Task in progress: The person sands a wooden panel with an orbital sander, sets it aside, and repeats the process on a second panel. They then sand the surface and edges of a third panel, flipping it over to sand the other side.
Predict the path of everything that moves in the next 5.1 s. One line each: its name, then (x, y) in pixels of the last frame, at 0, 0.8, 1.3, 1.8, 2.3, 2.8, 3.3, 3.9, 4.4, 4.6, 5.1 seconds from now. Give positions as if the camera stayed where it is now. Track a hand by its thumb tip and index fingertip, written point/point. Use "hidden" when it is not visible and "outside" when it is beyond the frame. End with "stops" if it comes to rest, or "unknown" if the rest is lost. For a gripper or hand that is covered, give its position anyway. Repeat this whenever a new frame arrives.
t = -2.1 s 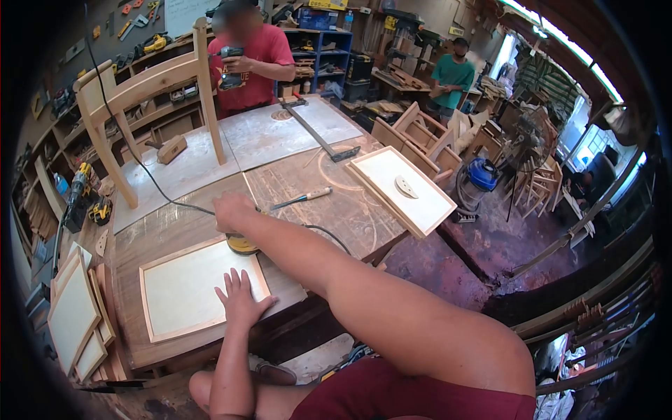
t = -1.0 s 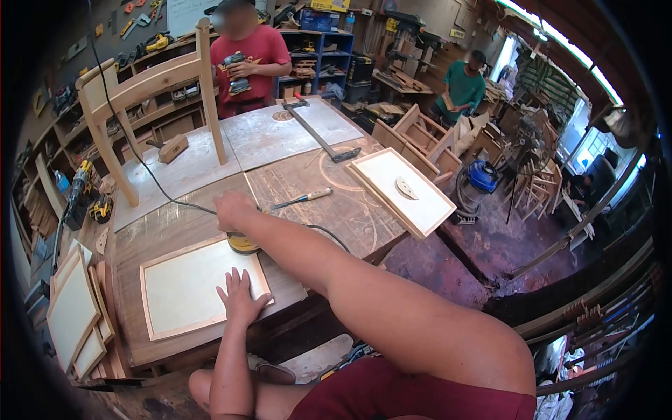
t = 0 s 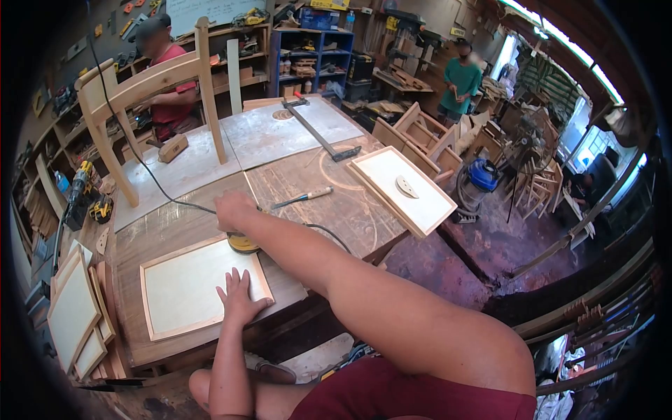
yellow and black orbital sander: (243, 243) (243, 242) (242, 242) (242, 242) (242, 242) (242, 242) (242, 241) (246, 237) (287, 228) (289, 230) (290, 233)

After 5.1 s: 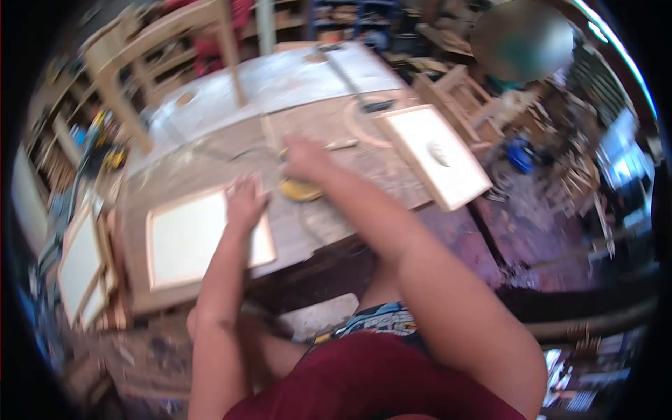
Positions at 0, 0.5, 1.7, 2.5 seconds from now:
left hand: (267, 192)/(254, 174) (263, 191)/(252, 177) (272, 245)/(279, 221) (246, 259)/(241, 257)

